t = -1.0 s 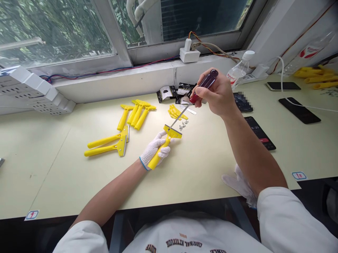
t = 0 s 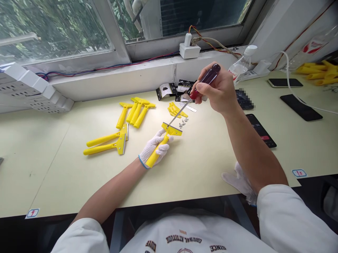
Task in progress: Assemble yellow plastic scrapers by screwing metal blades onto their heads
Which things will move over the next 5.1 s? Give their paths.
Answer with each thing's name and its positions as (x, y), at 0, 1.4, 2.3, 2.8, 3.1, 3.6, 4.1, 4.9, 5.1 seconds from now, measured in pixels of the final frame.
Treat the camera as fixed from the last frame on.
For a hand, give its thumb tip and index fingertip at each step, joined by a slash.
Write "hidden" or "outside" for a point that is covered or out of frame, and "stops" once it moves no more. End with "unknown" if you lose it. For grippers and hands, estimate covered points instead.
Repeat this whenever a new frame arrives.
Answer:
screwdriver with purple and red handle: (193, 96) (190, 106) (190, 112) (190, 112) (189, 113) (189, 112) (189, 115) stops
right hand: (193, 85)/(197, 79) (187, 108)/(195, 91) (198, 111)/(195, 108) (199, 110)/(193, 109) (193, 110)/(192, 105) (194, 111)/(192, 104) (194, 115)/(194, 108) (192, 109)/(192, 106) (193, 111)/(191, 112)

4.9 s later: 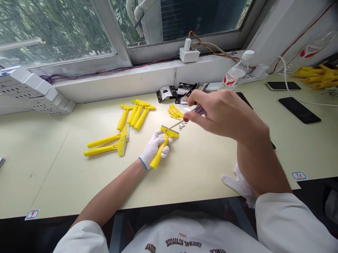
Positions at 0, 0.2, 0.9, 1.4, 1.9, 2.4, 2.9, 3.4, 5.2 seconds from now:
screwdriver with purple and red handle: (187, 118) (188, 117) (189, 117) (186, 116) (189, 114) (190, 116) (186, 118) (206, 103) (212, 137)
yellow plastic scraper: (163, 146) (164, 147) (163, 147) (162, 147) (162, 147) (163, 147) (163, 148) (166, 146) (111, 158)
left hand: (167, 142)/(166, 133) (167, 143)/(166, 133) (167, 141)/(165, 133) (167, 142)/(166, 133) (167, 141)/(166, 133) (167, 142)/(167, 133) (168, 143)/(168, 134) (169, 148)/(173, 134) unknown
right hand: (191, 112)/(191, 110) (193, 115)/(191, 115) (195, 115)/(193, 110) (190, 113)/(193, 107) (194, 112)/(193, 105) (195, 112)/(191, 109) (187, 115)/(187, 108) (205, 73)/(202, 80) (192, 112)/(191, 111)

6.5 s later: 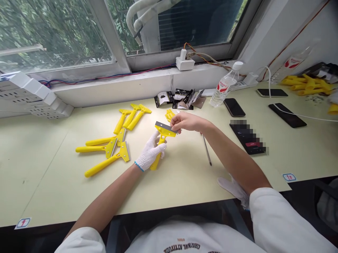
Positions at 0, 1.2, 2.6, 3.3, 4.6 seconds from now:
yellow plastic scraper: (160, 146) (159, 160) (157, 161) stops
metal scraper blade: (166, 126) (166, 139) (168, 143) stops
yellow plastic clamp plate: hidden hidden (174, 117) (168, 143) (168, 147)
left hand: (167, 144)/(164, 129) (167, 144)/(167, 147) (166, 154)/(167, 152) (167, 152)/(168, 153) (166, 146)/(170, 152)
right hand: (173, 131)/(173, 130) (175, 143)/(175, 142) (179, 115)/(178, 117) (163, 136)/(167, 137) (161, 142)/(166, 142)

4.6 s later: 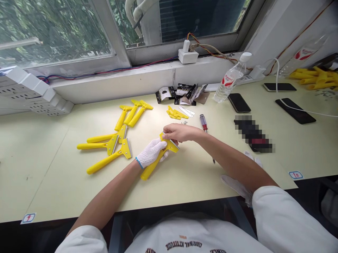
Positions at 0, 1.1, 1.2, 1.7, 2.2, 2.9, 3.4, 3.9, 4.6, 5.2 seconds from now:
yellow plastic scraper: (157, 158) (158, 159) (157, 158) (157, 159) (157, 159) (158, 160) (158, 159) (164, 149) (162, 148) (155, 150)
metal scraper blade: (172, 142) (172, 142) (172, 141) (172, 142) (172, 142) (174, 146) (175, 146) (177, 141) (175, 138) (162, 128)
yellow plastic clamp plate: (170, 144) (170, 144) (170, 144) (169, 144) (170, 144) (171, 147) (172, 147) (175, 142) (173, 141) (161, 132)
small metal screw: hidden hidden hidden hidden hidden hidden hidden hidden (180, 128) (171, 117)
left hand: (168, 143)/(172, 149) (172, 147)/(170, 148) (172, 147)/(170, 148) (172, 147)/(169, 150) (171, 147)/(169, 149) (171, 149)/(169, 156) (171, 150)/(169, 154) (164, 152)/(168, 135) (164, 153)/(170, 136) (157, 146)/(160, 143)
right hand: (163, 139)/(168, 139) (188, 128)/(186, 127) (185, 128)/(183, 127) (182, 128)/(181, 129) (174, 130)/(174, 131) (168, 141)/(165, 137) (169, 144)/(166, 140) (171, 134)/(170, 131) (185, 130)/(182, 130) (180, 123)/(177, 123)

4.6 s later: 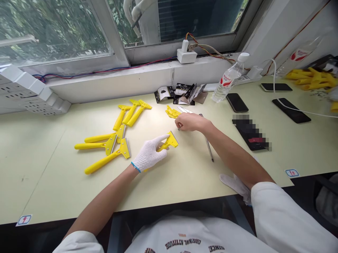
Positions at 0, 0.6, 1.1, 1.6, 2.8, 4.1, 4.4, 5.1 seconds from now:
yellow plastic scraper: (161, 148) (154, 149) (152, 149) (152, 150) stops
metal scraper blade: (174, 138) (161, 127) stops
yellow plastic clamp plate: (172, 140) (160, 132) stops
small metal screw: (178, 128) (171, 116) (166, 124) (165, 130) (167, 133) (167, 134) (166, 133) (166, 130)
left hand: (164, 153)/(169, 135) (156, 145)/(160, 143) (152, 144)/(157, 141) (152, 144)/(159, 141) (158, 145)/(164, 139) (159, 145)/(164, 140) (158, 145)/(164, 139) (156, 143)/(159, 139)
right hand: (184, 129)/(181, 130) (179, 122)/(176, 123) (170, 124)/(168, 126) (168, 129)/(167, 132) (171, 132)/(171, 134) (171, 132)/(172, 136) (170, 134)/(171, 133) (196, 120)/(204, 121)

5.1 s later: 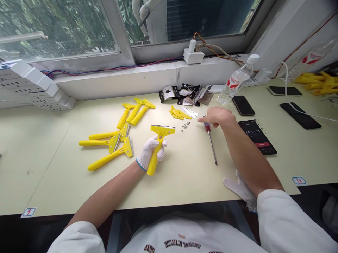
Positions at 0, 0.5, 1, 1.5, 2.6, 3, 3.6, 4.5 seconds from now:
screwdriver with purple and red handle: (210, 136) (208, 105) (203, 103) (203, 103) (192, 113) (193, 109) (209, 138) (209, 148)
metal scraper blade: (163, 126) (164, 126) (164, 127) (163, 127) (168, 127) (169, 128) (174, 130) (167, 134)
yellow plastic clamp plate: (163, 131) (163, 131) (163, 131) (162, 131) (160, 130) (160, 130) (163, 132) (163, 138)
left hand: (160, 143)/(162, 139) (160, 144)/(163, 139) (160, 143)/(163, 138) (160, 143)/(164, 138) (157, 140)/(159, 136) (158, 141)/(160, 137) (158, 145)/(161, 141) (166, 146)/(170, 144)
right hand: (200, 121)/(208, 123) (215, 85)/(222, 83) (204, 86)/(206, 82) (207, 83)/(216, 85) (203, 110)/(194, 106) (202, 100)/(208, 80) (199, 121)/(199, 120) (180, 139)/(180, 138)

